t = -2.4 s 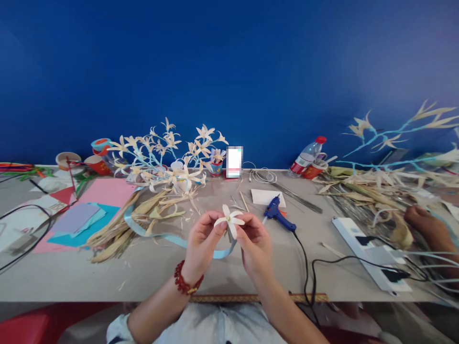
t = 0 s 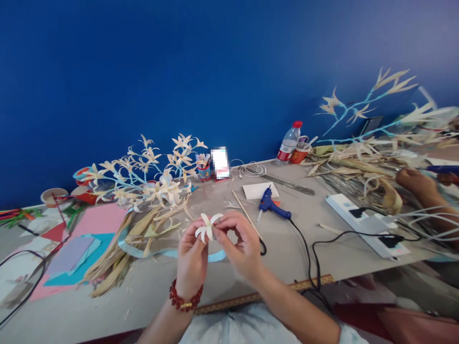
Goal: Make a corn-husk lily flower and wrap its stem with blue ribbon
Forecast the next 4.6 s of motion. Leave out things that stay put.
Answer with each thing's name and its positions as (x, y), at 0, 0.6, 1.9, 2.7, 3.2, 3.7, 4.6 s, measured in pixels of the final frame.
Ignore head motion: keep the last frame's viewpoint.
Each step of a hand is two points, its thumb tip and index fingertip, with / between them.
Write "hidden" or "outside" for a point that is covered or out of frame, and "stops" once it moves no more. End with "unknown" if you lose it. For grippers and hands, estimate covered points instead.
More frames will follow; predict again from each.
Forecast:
corn-husk lily flower with thin stem: (208, 226) (207, 225) (207, 231) (206, 228) (203, 231) (204, 234) (202, 235)
left hand: (206, 231)/(204, 224) (206, 232)/(204, 225) (206, 239)/(202, 231) (206, 236)/(204, 230) (205, 236)/(201, 228) (203, 239)/(199, 232) (205, 240)/(202, 235)
right hand: (217, 230)/(217, 232) (216, 230)/(217, 232) (214, 234)/(220, 230) (215, 234)/(215, 238) (216, 238)/(212, 243) (216, 241)/(212, 247) (214, 240)/(212, 242)

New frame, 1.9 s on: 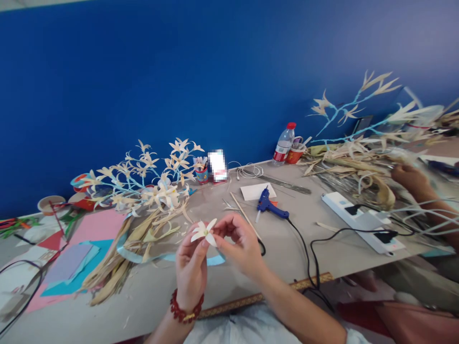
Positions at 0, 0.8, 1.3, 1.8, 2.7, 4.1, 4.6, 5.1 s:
corn-husk lily flower with thin stem: (205, 232) (204, 229) (201, 233) (202, 236) (200, 237) (196, 232) (199, 233) (198, 236)
right hand: (211, 235)/(217, 231) (212, 236)/(213, 239) (214, 240)/(209, 244) (214, 242)/(210, 248) (211, 241)/(209, 243) (207, 247)/(205, 243) (211, 241)/(208, 242) (207, 242)/(208, 246)

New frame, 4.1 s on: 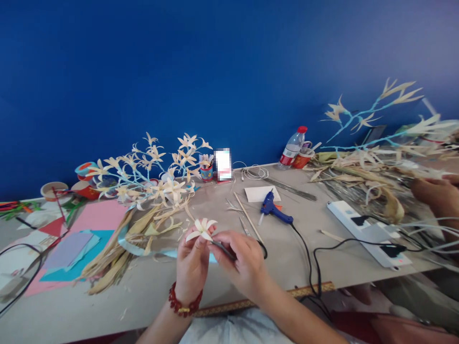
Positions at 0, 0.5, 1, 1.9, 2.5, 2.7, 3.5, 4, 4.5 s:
corn-husk lily flower with thin stem: (202, 231) (205, 232) (204, 236) (206, 239) (204, 233) (204, 224) (206, 221) stops
left hand: (205, 236)/(205, 232) (208, 238)/(206, 231) (205, 240)/(203, 238) (208, 244)/(205, 238) (206, 238)/(204, 230) (206, 231)/(204, 228) (209, 226)/(207, 223) (209, 227)/(206, 224) (211, 227)/(208, 219)
right hand: (213, 248)/(211, 243) (218, 242)/(213, 242) (214, 242)/(213, 246) (216, 245)/(219, 250) (213, 240)/(221, 242) (213, 232)/(219, 234) (214, 227)/(219, 233) (213, 227)/(216, 230) (214, 227)/(217, 229)

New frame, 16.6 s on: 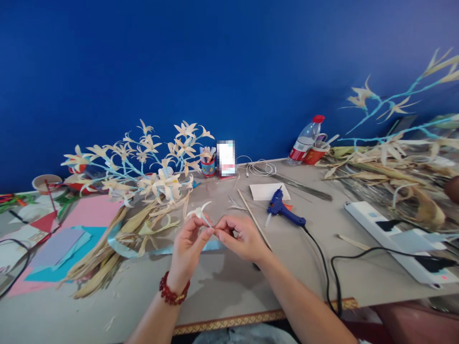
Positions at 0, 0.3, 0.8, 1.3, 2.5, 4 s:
corn-husk lily flower with thin stem: (199, 213) (195, 215) (182, 224) (177, 221) (184, 220) (184, 218)
left hand: (210, 228)/(209, 228) (205, 227)/(204, 229) (201, 229)/(201, 231) (196, 228)/(195, 229) (200, 229)/(200, 230) (199, 230)/(198, 229)
right hand: (215, 233)/(219, 239) (213, 233)/(215, 233) (216, 242)/(211, 242) (212, 247)/(210, 245) (217, 234)/(215, 242) (259, 265)/(256, 260)

